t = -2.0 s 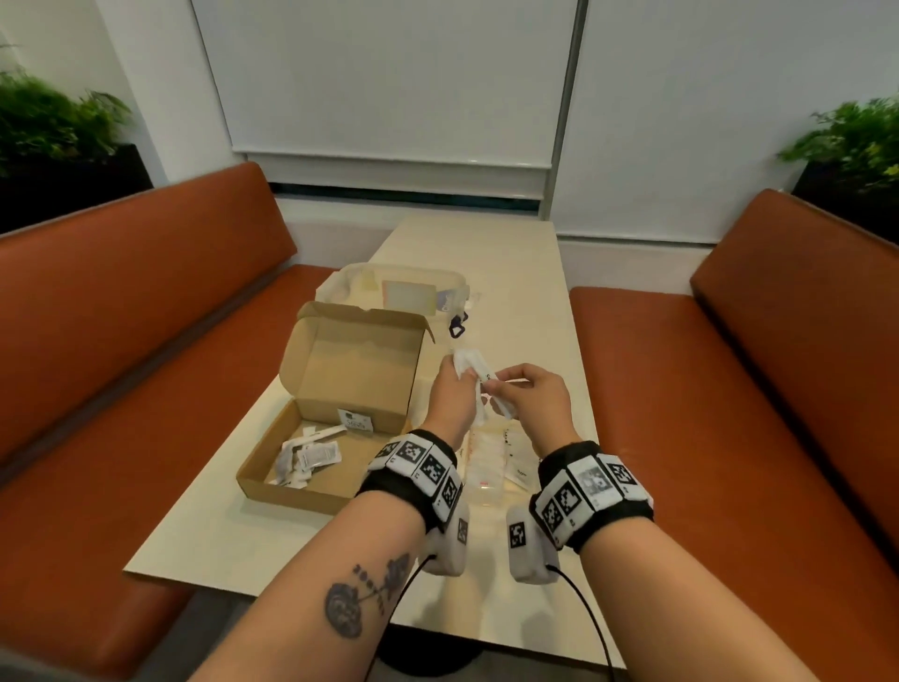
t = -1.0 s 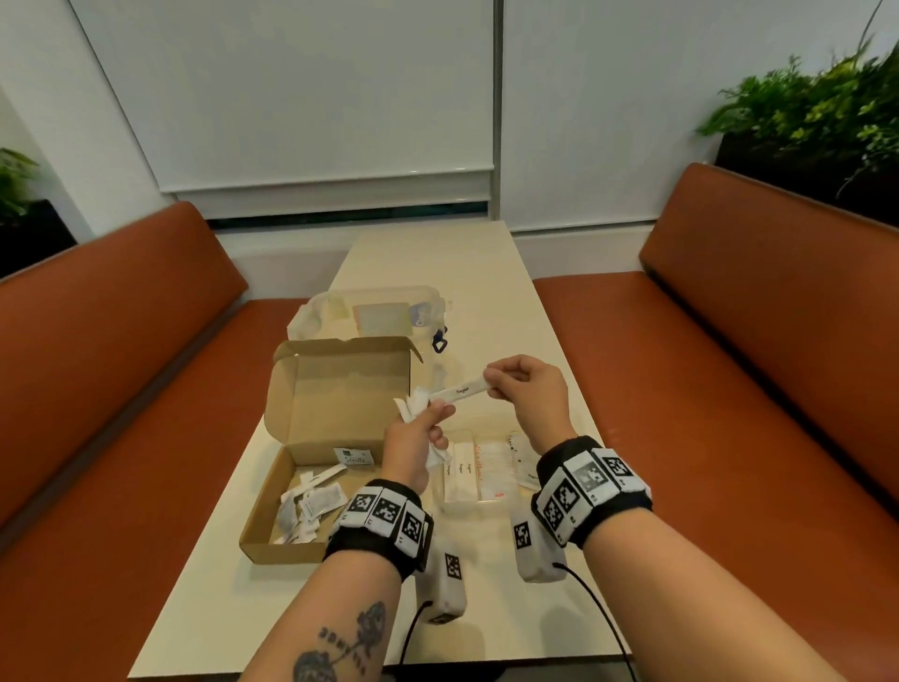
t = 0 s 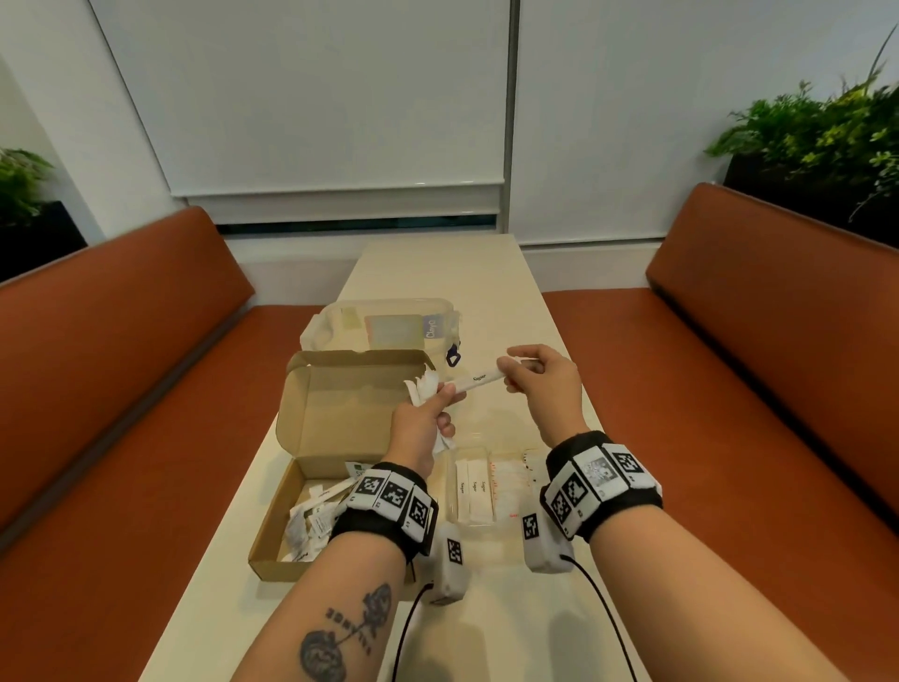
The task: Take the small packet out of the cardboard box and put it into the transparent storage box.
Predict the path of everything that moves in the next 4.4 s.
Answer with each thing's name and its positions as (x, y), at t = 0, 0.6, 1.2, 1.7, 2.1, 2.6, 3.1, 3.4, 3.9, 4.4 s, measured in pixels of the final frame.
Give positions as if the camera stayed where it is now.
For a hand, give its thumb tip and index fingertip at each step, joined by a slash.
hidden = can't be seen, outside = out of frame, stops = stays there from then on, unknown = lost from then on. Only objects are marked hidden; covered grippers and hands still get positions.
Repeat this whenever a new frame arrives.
bunch of white stick packets: (426, 394) (425, 397) (432, 404) (409, 401) (413, 410) (429, 421) (435, 419) (448, 423) (441, 429) (425, 445)
white stick packet: (480, 378) (474, 384) (476, 445) (470, 484) (472, 489) hidden hidden hidden hidden hidden
left hand: (453, 390)/(453, 389) (445, 396)/(448, 395) (453, 403)/(454, 409) (419, 383)/(430, 393) (422, 392)/(433, 403) (426, 399)/(441, 401) (431, 402)/(448, 407) (443, 401)/(458, 405) (459, 415)/(463, 421) (446, 437)/(449, 441)
right hand: (501, 360)/(506, 356) (484, 373)/(479, 365) (470, 429)/(472, 435) (492, 461)/(482, 464) (488, 462)/(480, 453) (469, 442)/(473, 448) (443, 452)/(446, 431) (471, 426)/(463, 417) (495, 412)/(488, 423) (487, 418)/(491, 428)

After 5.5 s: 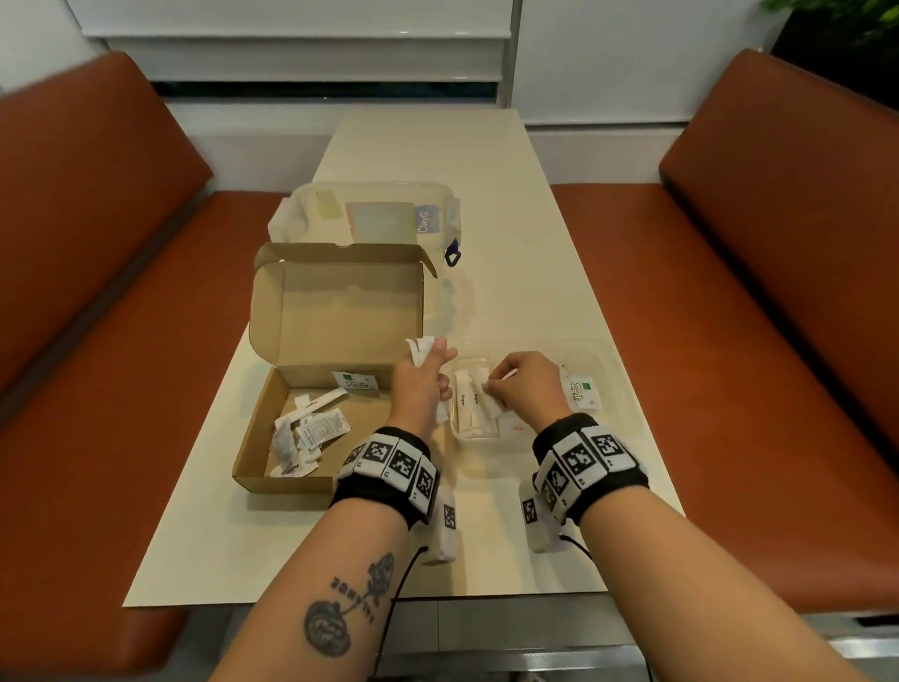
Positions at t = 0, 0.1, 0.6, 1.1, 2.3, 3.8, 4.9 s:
bunch of white stick packets: (424, 354) (424, 357) (431, 378) (443, 367) (467, 354) (437, 314) (440, 315)
white stick packet: (486, 398) (481, 400) (468, 402) hidden hidden hidden hidden
white stick packet: hidden hidden hidden hidden (503, 320) (464, 403) (478, 401)
left hand: (440, 340)/(445, 347) (441, 343)/(444, 349) (426, 340)/(442, 347) (440, 340)/(457, 335) (458, 310)/(481, 323) (451, 302)/(463, 315) (453, 311)/(469, 304)
right hand: (491, 385)/(492, 384) (490, 393)/(483, 392) (478, 401)/(475, 385) (467, 364)/(467, 381) (499, 331)/(507, 339) (464, 393)/(469, 385) (474, 339)/(485, 332)

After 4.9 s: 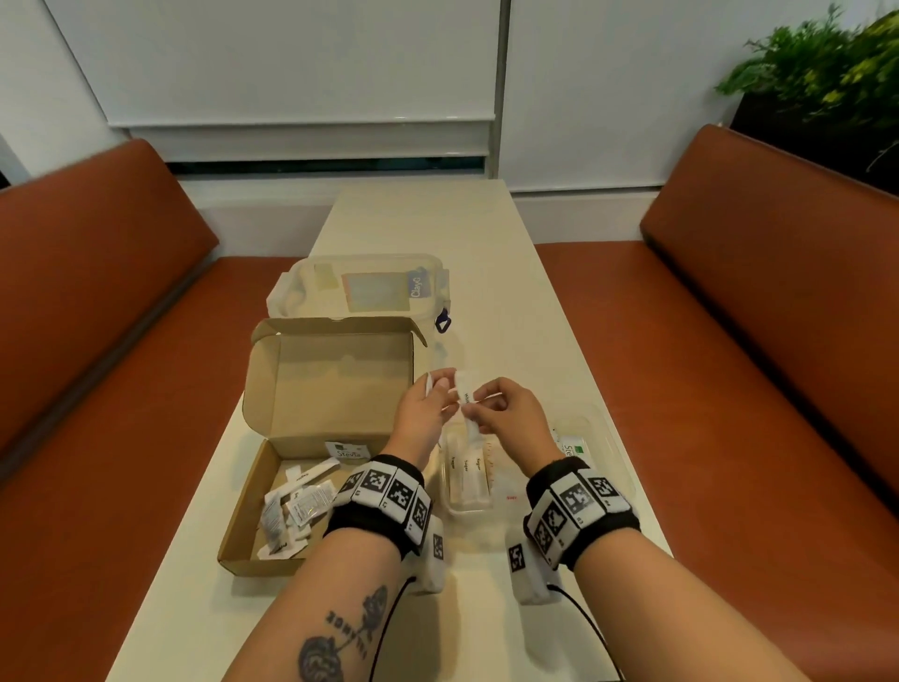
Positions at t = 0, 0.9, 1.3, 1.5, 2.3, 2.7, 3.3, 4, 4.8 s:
white stick packet: (469, 419) (477, 429) (471, 462) (465, 466) (465, 466) hidden hidden hidden hidden
white stick packet: hidden hidden hidden hidden hidden (447, 404) (478, 390) (479, 448) (471, 464)
left hand: (443, 381)/(458, 373) (436, 389)/(448, 400) (429, 387)/(446, 401) (430, 387)/(447, 400) (433, 388)/(450, 402) (422, 373)/(448, 381) (464, 390)/(462, 390) (443, 427)/(441, 402) (431, 441)/(446, 418)
right hand: (464, 408)/(475, 401) (477, 420)/(483, 417) (488, 455)/(478, 457) (477, 453)/(474, 443) (470, 462)/(472, 437) (457, 414)/(459, 410) (488, 377)/(496, 365) (478, 418)/(478, 412) (471, 465)/(463, 426)

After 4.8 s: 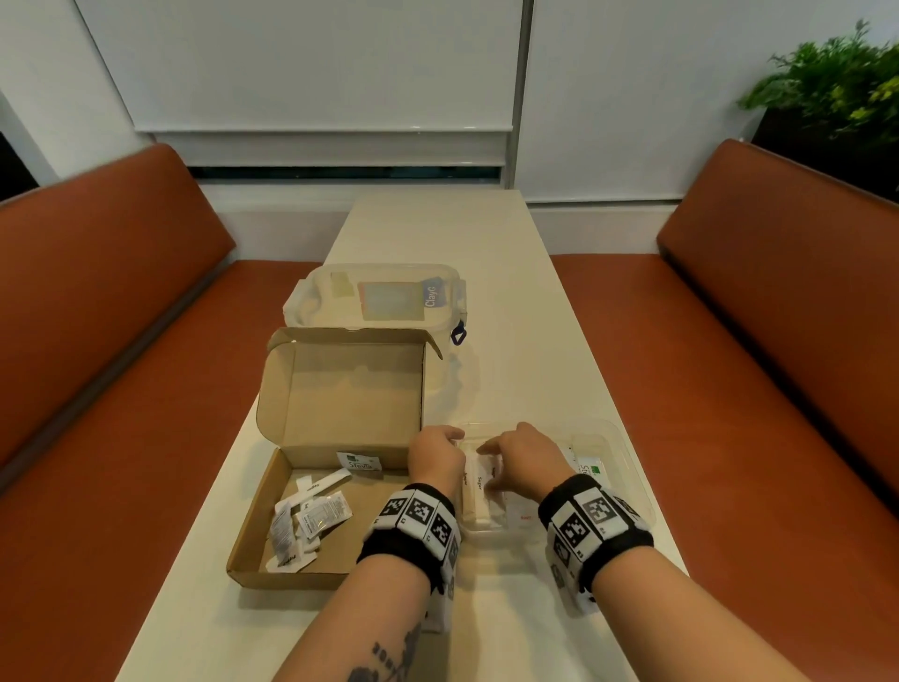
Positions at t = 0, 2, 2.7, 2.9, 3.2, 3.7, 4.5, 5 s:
bunch of small white sachets: (313, 519) (304, 501) (312, 522) (312, 521) (317, 498) (451, 452) (533, 441) (533, 442)
white and green Stevia sachet: hidden hidden hidden hidden (329, 513) (509, 453) (618, 477) (611, 485)
white stick packet: (317, 487) (301, 474) (324, 481) (331, 482) (336, 457) (460, 403) (528, 403) (530, 401)
left hand: (444, 456)/(460, 432) (302, 520)/(301, 486) (325, 516)/(324, 503) (324, 520)/(333, 505) (329, 498)/(336, 473) (461, 452)/(458, 419) (534, 446)/(530, 417) (535, 448)/(533, 419)
right hand: (484, 482)/(477, 441) (317, 530)/(308, 524) (370, 540)/(366, 506) (376, 546)/(375, 526) (369, 490)/(371, 479) (508, 428)/(515, 435) (620, 467)/(597, 451) (610, 479)/(599, 472)

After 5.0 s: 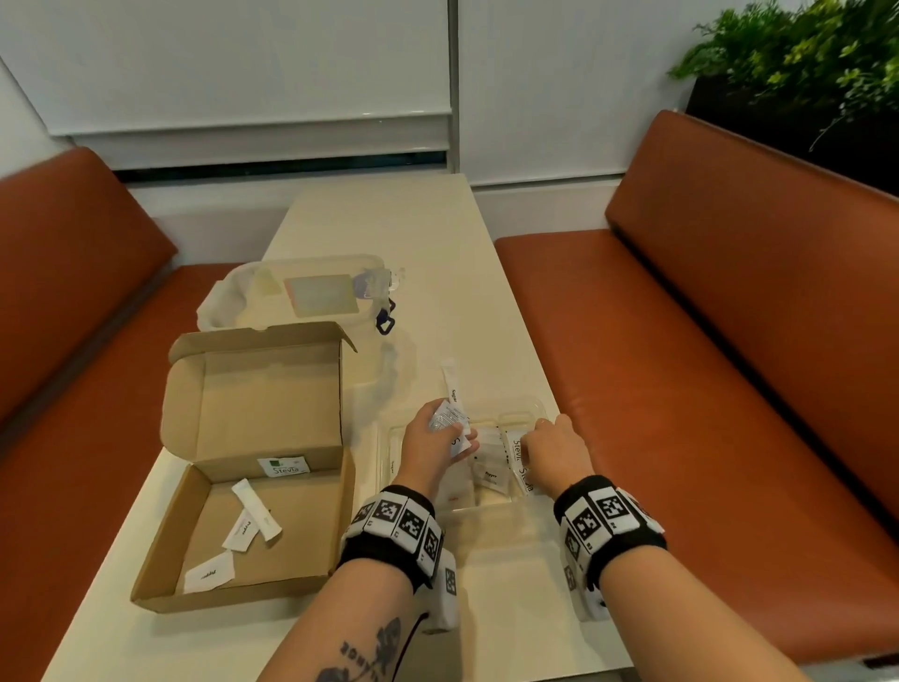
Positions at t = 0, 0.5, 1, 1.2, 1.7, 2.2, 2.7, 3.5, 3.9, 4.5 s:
bunch of small white sachets: (451, 425) (456, 429) (430, 410) (434, 414) (410, 409) (371, 399) (375, 406) (422, 426) (458, 405) (480, 402)
white stick packet: (451, 384) (470, 395) (477, 401) (453, 394) (442, 373) (422, 453) (406, 478) hidden hidden hidden
white and green Stevia sachet: hidden hidden hidden hidden hidden hidden hidden (442, 389) (490, 410) (519, 395)
left hand: (457, 430)/(455, 402) (470, 438)/(467, 409) (431, 420)/(447, 399) (440, 394)/(451, 398) (409, 377)/(420, 381) (378, 394)/(379, 379) (372, 418)/(376, 382) (424, 381)/(430, 393) (474, 395)/(468, 386) (505, 393)/(498, 393)
right hand: (536, 452)/(527, 447) (480, 398)/(483, 405) (470, 400)/(476, 400) (458, 404)/(457, 399) (446, 367)/(451, 364) (424, 447)/(425, 443) (405, 469)/(409, 443) (462, 392)/(459, 391) (524, 402)/(500, 387) (509, 389)/(520, 357)

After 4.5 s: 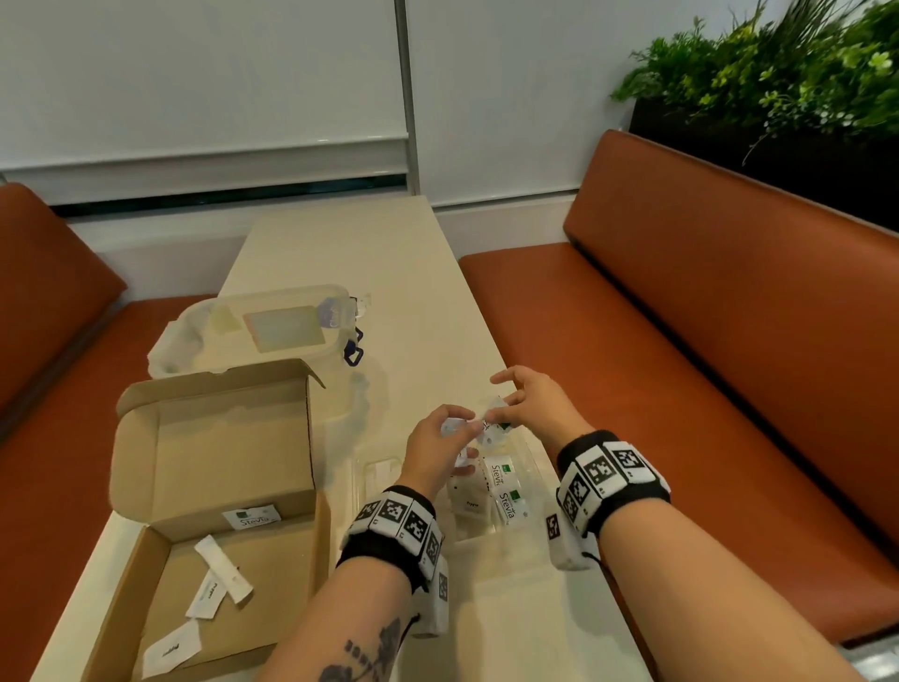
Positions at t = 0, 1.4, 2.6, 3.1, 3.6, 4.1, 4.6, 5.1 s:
white and green Stevia sachet: (494, 420) (501, 489) (501, 489) hidden hidden hidden hidden hidden
white and green Stevia sachet: hidden (446, 449) (478, 439) (495, 481) (497, 483) (498, 494) stops
left hand: (480, 419)/(474, 420) (438, 432)/(443, 406) (455, 437)/(441, 422) (359, 466)/(354, 435) (350, 475)/(348, 444) (360, 468)/(361, 443) (180, 568)/(180, 570) (208, 586)/(201, 581)
right hand: (484, 416)/(492, 381) (486, 424)/(479, 420) (491, 436)/(488, 423) (519, 484)/(508, 491) (514, 497)/(504, 488) (503, 467)/(496, 469) (242, 559)/(246, 560) (252, 545)/(250, 544)

